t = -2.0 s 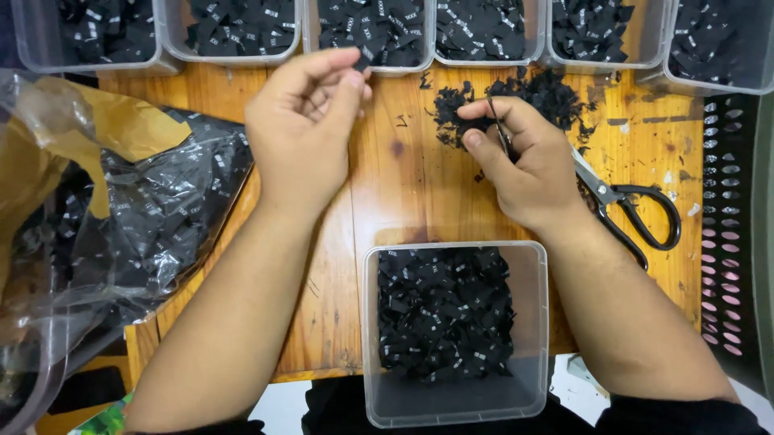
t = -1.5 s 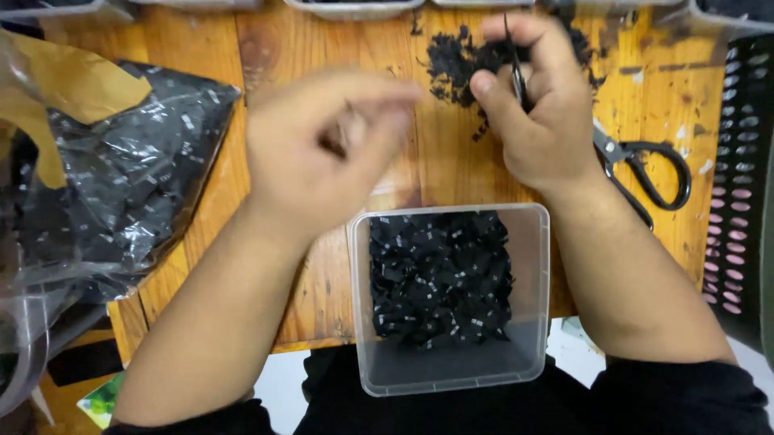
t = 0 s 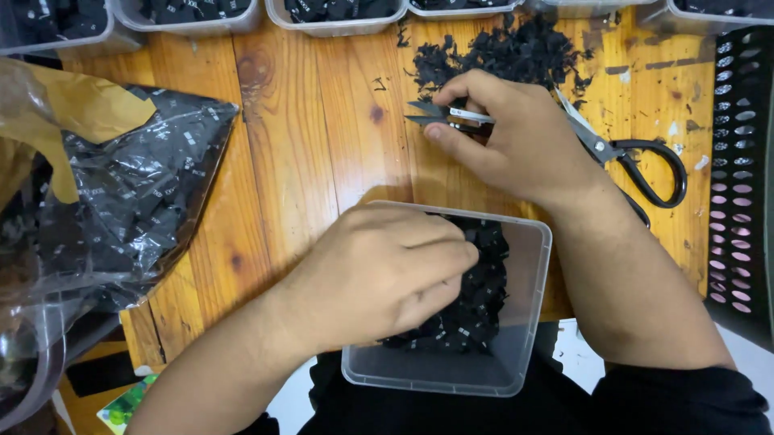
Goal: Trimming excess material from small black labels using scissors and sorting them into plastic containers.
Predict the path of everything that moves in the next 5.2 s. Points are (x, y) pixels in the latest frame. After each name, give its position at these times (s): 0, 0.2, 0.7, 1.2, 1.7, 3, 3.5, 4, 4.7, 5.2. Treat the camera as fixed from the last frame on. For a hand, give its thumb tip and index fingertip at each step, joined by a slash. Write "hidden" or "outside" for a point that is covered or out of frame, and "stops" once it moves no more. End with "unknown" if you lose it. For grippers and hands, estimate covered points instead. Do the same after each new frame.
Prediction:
small black thread snips: (455, 117) (456, 114) (488, 103) (450, 108) (457, 103) (433, 116) stops
small black label: hidden hidden (393, 141) (403, 124) (413, 111) (397, 107) (398, 108) (400, 110) (401, 115) (403, 117)
left hand: (461, 256)/(468, 260) (491, 273)/(455, 253) (399, 155)/(384, 102) (394, 142)/(401, 116) (410, 122)/(412, 122) (398, 116)/(400, 105) (397, 118)/(400, 109) (398, 119)/(400, 108) (404, 124)/(411, 120) (403, 123)/(408, 123)
right hand: (432, 129)/(439, 105) (431, 127)/(442, 101) (460, 110)/(452, 98) (417, 125)/(416, 115) (426, 109)/(428, 106) (432, 127)/(426, 125) (430, 127)/(427, 129) (431, 127)/(445, 139) stops

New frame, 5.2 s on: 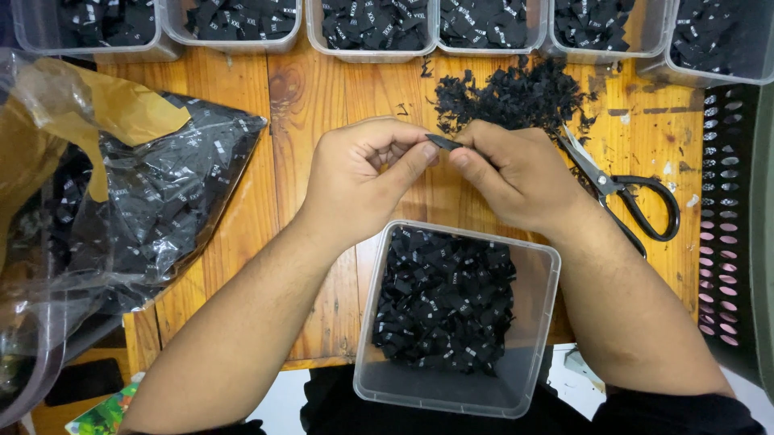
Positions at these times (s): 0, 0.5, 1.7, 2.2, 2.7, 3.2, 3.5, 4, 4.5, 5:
small black thread snips: (456, 146) (472, 133) (457, 144) (456, 145) (462, 137) (460, 143) (457, 146) (457, 147) (460, 143) (463, 142)
left hand: (433, 147)/(437, 147) (427, 140)/(417, 124) (431, 146)/(432, 138) (429, 147)/(430, 149) (432, 146)/(432, 143) (427, 142)/(430, 142) (426, 141)/(428, 141) (427, 143)/(430, 145) (427, 145)/(430, 142) (424, 140)/(428, 138)
right hand: (456, 153)/(468, 167) (472, 139)/(474, 156) (456, 153)/(457, 159) (455, 156)/(463, 164) (465, 143)/(472, 159) (462, 149)/(471, 166) stops

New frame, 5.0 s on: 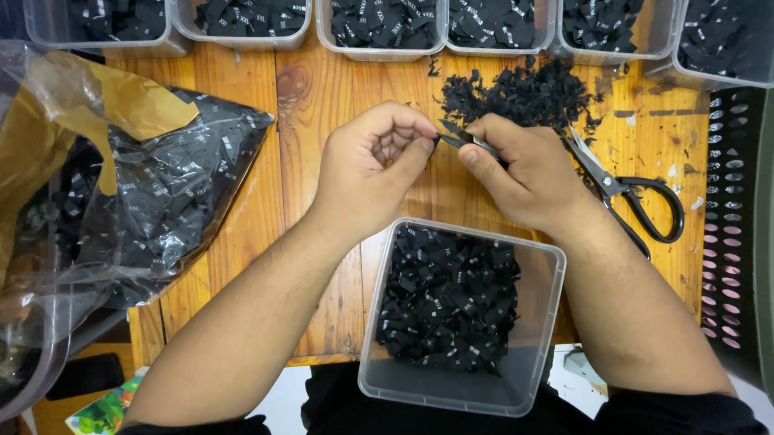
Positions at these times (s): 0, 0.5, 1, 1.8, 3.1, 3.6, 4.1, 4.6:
small black thread snips: (470, 141) (470, 142) (466, 146) (464, 146) (519, 119) (505, 135) (496, 142) (478, 129)
small black label: (437, 141) (443, 141) (442, 145) (443, 149) (446, 142) (450, 146) (452, 151) (444, 135)
left hand: (432, 138)/(437, 136) (438, 145)/(446, 136) (439, 147)/(444, 141) (446, 153)/(451, 149) (440, 152)/(445, 146) (440, 154)/(444, 144) (446, 158)/(452, 145) (440, 139)/(445, 129)
right hand: (467, 148)/(477, 160) (465, 150)/(466, 157) (460, 155)/(466, 161) (457, 156)/(463, 160) (490, 113)/(485, 121) (469, 145)/(468, 136) (466, 152)/(463, 144) (481, 135)/(459, 142)

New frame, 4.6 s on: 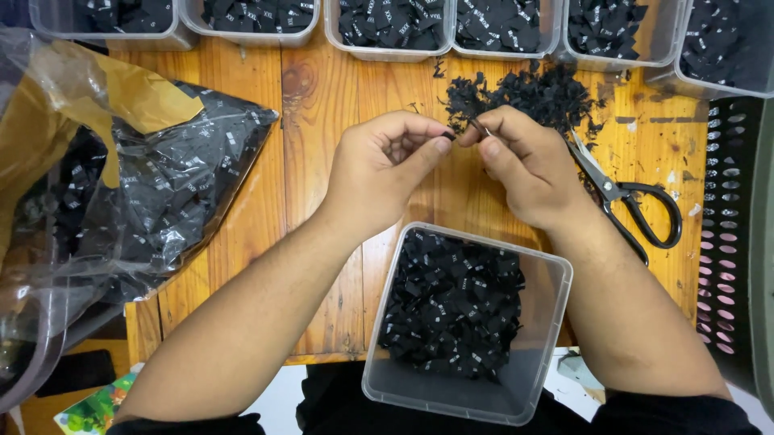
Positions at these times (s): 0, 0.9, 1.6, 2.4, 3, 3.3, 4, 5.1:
small black thread snips: (483, 130) (472, 140) (472, 140) (469, 143) stops
left hand: (445, 139)/(451, 129) (441, 131)/(445, 124) (443, 134)/(445, 127) (443, 138)/(447, 133) (443, 140)/(449, 134) (445, 142)/(449, 137) (446, 146)/(451, 140) (452, 153)/(461, 148)
right hand: (486, 137)/(463, 143) (474, 149)/(466, 154) (473, 147)/(467, 154) (473, 148)/(467, 159) (468, 150)/(466, 162) stops

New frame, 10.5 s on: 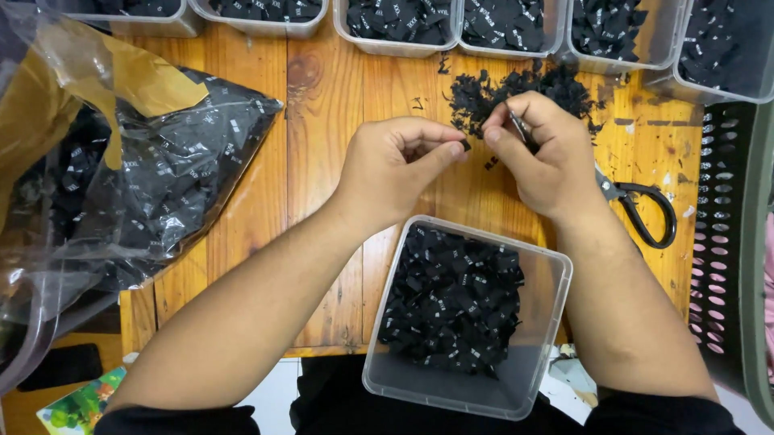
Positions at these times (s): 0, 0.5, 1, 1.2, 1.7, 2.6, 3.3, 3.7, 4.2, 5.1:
small black thread snips: (521, 129) (507, 139) (514, 133) (515, 132) (507, 128) (518, 121) (503, 129) (505, 128) (514, 128) (485, 198)
clear square tub of black labels: (468, 315) (468, 315) (468, 315) (468, 315) (468, 315) (468, 315) (468, 315) (468, 315) (468, 315) (447, 300)
left hand: (460, 146)/(465, 139) (447, 143)/(466, 137) (446, 151)/(465, 132) (450, 144)/(459, 128) (256, 1)/outside (459, 195)/(485, 195) (438, 280)/(442, 299) (450, 281)/(452, 289) (481, 261)/(465, 275) (458, 167)/(457, 137)
right hand: (489, 127)/(485, 126) (476, 147)/(476, 145) (481, 135)/(481, 135) (481, 134)/(481, 135) (483, 132)/(482, 119) (489, 114)/(490, 106) (473, 123)/(474, 122) (477, 127)/(483, 119) (483, 126)/(487, 116) (481, 221)/(450, 188)

